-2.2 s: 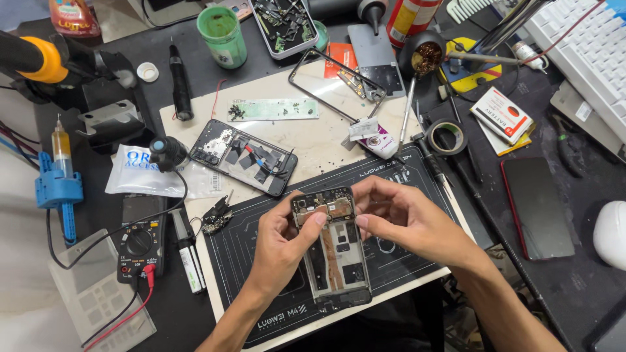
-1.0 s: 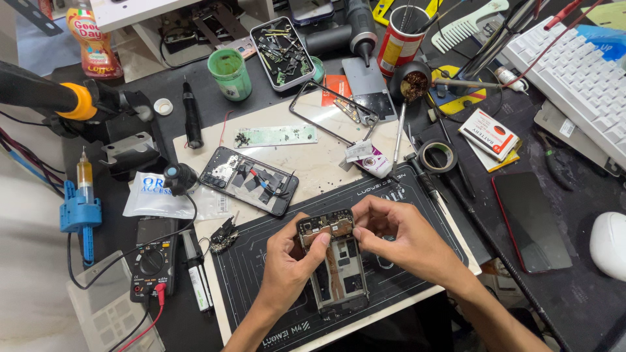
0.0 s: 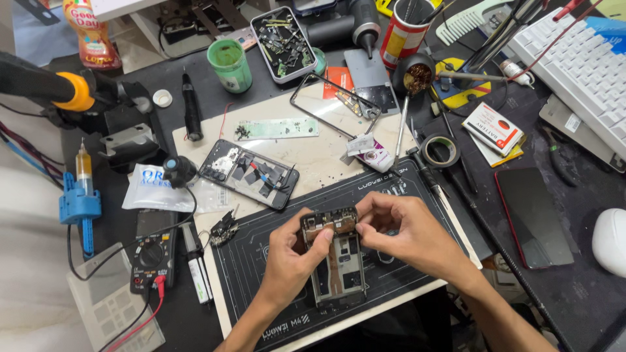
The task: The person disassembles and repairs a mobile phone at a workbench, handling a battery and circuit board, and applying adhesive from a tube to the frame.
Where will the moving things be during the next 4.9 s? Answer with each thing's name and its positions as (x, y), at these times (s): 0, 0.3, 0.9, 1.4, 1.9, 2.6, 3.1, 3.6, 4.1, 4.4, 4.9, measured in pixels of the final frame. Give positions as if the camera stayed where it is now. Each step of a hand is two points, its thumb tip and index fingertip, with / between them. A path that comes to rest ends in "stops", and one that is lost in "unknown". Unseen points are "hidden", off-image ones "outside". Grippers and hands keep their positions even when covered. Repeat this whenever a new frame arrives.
opened phone frame with circuit board and copper strip: (335, 256) (341, 253) (372, 232) (369, 248) (380, 248) (395, 258) (395, 257) (396, 255) (385, 245) (374, 243) (369, 225)
left hand: (331, 232)/(328, 240) (336, 224)/(335, 230) (373, 200)/(367, 205) (373, 219)/(370, 221) (382, 241)/(378, 237) (400, 254)/(399, 237) (400, 255)/(400, 239) (399, 252)/(397, 235) (387, 245)/(383, 233) (376, 227)/(367, 226) (366, 189)/(370, 185)
right hand: (357, 232)/(355, 229) (367, 225)/(363, 221) (410, 208)/(401, 202) (408, 223)/(403, 215) (422, 235)/(416, 226) (436, 246)/(421, 233) (438, 249)/(422, 235) (437, 245)/(425, 237) (426, 228)/(421, 228) (413, 210)/(411, 213) (396, 183)/(392, 189)

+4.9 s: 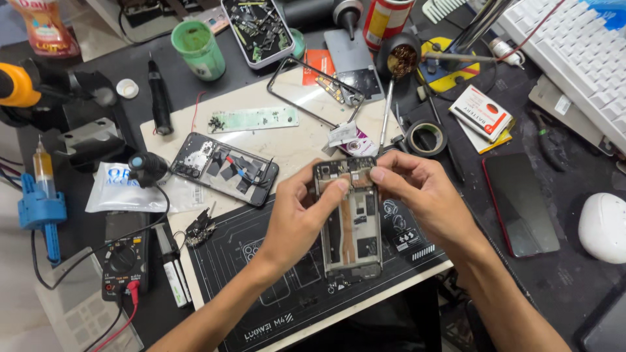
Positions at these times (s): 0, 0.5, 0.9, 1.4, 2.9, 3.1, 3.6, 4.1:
opened phone frame with circuit board and copper strip: (349, 220) (324, 184) (349, 219) (350, 215) (383, 231) (382, 230) (374, 237) (381, 245)
left hand: (345, 184)/(350, 178) (313, 154)/(322, 148) (343, 182)/(350, 181) (347, 185)/(353, 181) (361, 212)/(377, 194) (358, 215)/(372, 199) (353, 217)/(375, 197) (357, 226)/(379, 207)
right hand: (376, 175)/(373, 181) (349, 204)/(348, 201) (359, 211)/(370, 206) (367, 200)/(374, 191) (381, 182)/(373, 183) (380, 182)/(374, 185) (473, 133)/(462, 133) (461, 153)/(467, 163)

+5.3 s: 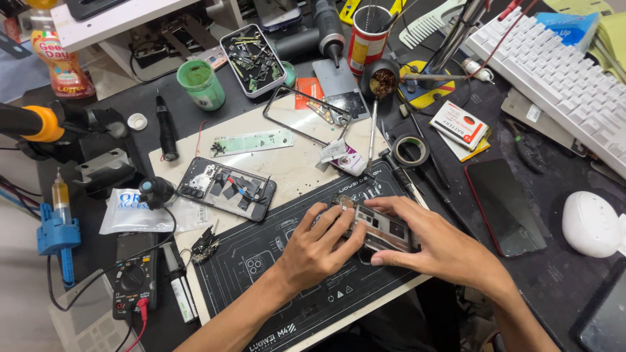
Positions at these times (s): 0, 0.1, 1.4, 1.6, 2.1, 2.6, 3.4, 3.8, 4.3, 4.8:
opened phone frame with circuit board and copper strip: (374, 229) (374, 228) (383, 232) (374, 232) (361, 234) (355, 238) stops
white and purple adhesive tube: (345, 158) (345, 158) (347, 158) (386, 125) (368, 166) (348, 181) (319, 186) (330, 198) (338, 193) (314, 176)
left hand: (353, 236)/(361, 224) (353, 237)/(361, 228) (352, 243)/(360, 233) (341, 238)/(347, 229) (320, 253)/(329, 231) (346, 206)/(331, 166) (318, 198)/(313, 173) (318, 201)/(319, 175) (327, 205)/(317, 190) (308, 192)/(302, 188)
right hand: (373, 261)/(370, 204) (373, 262)/(369, 205) (351, 173)/(365, 152) (384, 146)/(400, 130) (375, 179)/(382, 155) (363, 194)/(357, 168) (360, 185)/(369, 181) (329, 224)/(327, 185) (339, 210)/(338, 180) (347, 197)/(359, 191)

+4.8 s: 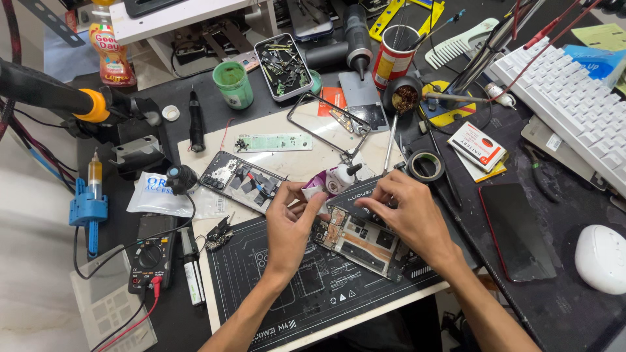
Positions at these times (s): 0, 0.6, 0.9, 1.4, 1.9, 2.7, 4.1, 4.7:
white and purple adhesive tube: (330, 182) (352, 205) (355, 192) (347, 220) (338, 212) (350, 213) (327, 189) (334, 197)
left hand: (322, 196)/(317, 192) (345, 215)/(337, 209) (338, 221)/(348, 200) (342, 217)/(343, 208) (336, 214)/(340, 215) (344, 219)/(350, 214) (325, 206)/(340, 204) (330, 210)/(344, 215)
right hand: (361, 206)/(373, 201) (353, 215)/(352, 194) (363, 199)/(360, 192) (357, 211)/(352, 212) (351, 214)/(346, 210) (358, 216)/(358, 219) (346, 212)/(346, 202) (349, 238)/(341, 220)

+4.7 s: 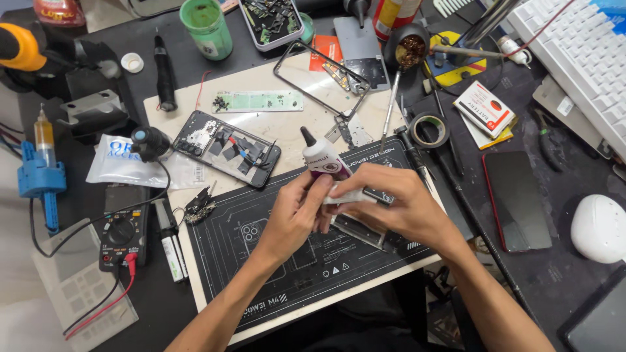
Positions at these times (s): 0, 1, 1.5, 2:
white and purple adhesive tube: (329, 166) (348, 171) (369, 161) (430, 165)
left hand: (324, 181)/(340, 186) (343, 194)/(340, 171) (346, 193)/(350, 180) (355, 199)/(356, 197)
right hand: (346, 212)/(337, 192) (351, 187)/(346, 164) (367, 177)/(362, 156) (428, 171)/(426, 164)

